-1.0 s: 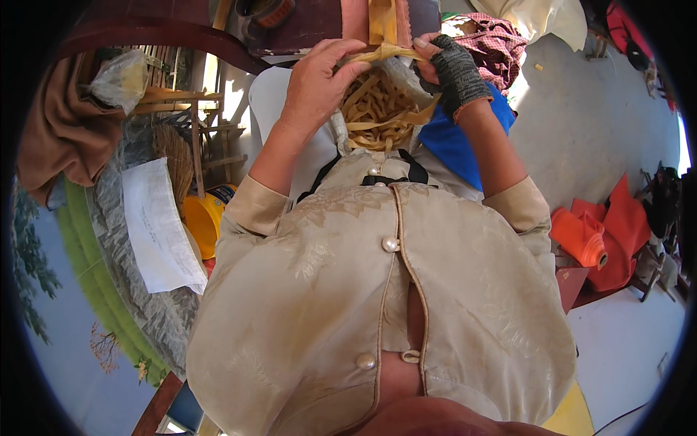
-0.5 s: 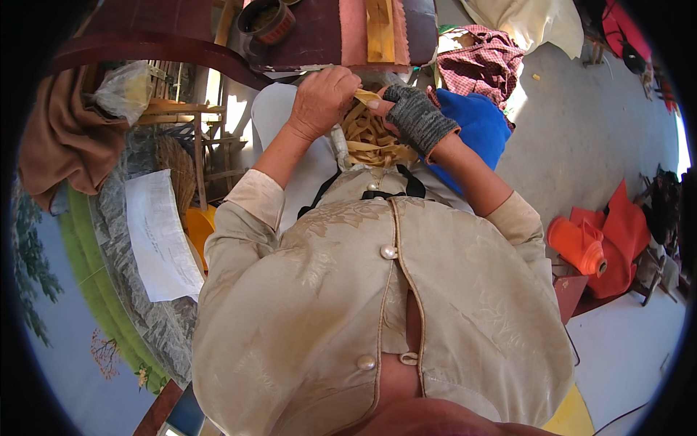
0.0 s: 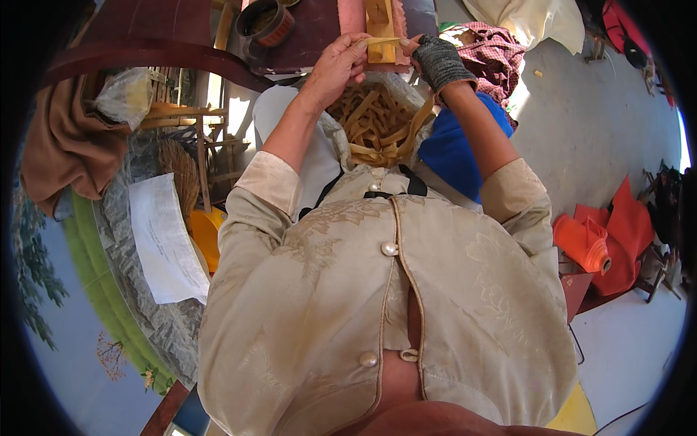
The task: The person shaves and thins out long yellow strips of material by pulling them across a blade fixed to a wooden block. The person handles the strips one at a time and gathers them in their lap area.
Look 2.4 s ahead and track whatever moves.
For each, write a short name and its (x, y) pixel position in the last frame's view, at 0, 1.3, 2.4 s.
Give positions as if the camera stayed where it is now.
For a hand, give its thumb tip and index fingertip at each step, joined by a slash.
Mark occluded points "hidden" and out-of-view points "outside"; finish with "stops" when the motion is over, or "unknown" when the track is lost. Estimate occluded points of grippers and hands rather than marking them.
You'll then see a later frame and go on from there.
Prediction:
long yellow strip: (386, 40) (365, 91) (364, 88)
left hand: (363, 43)/(372, 44) (378, 95)/(391, 81) (360, 75)/(369, 70)
right hand: (395, 44)/(407, 50) (365, 92)/(367, 85) (372, 85)/(372, 95)

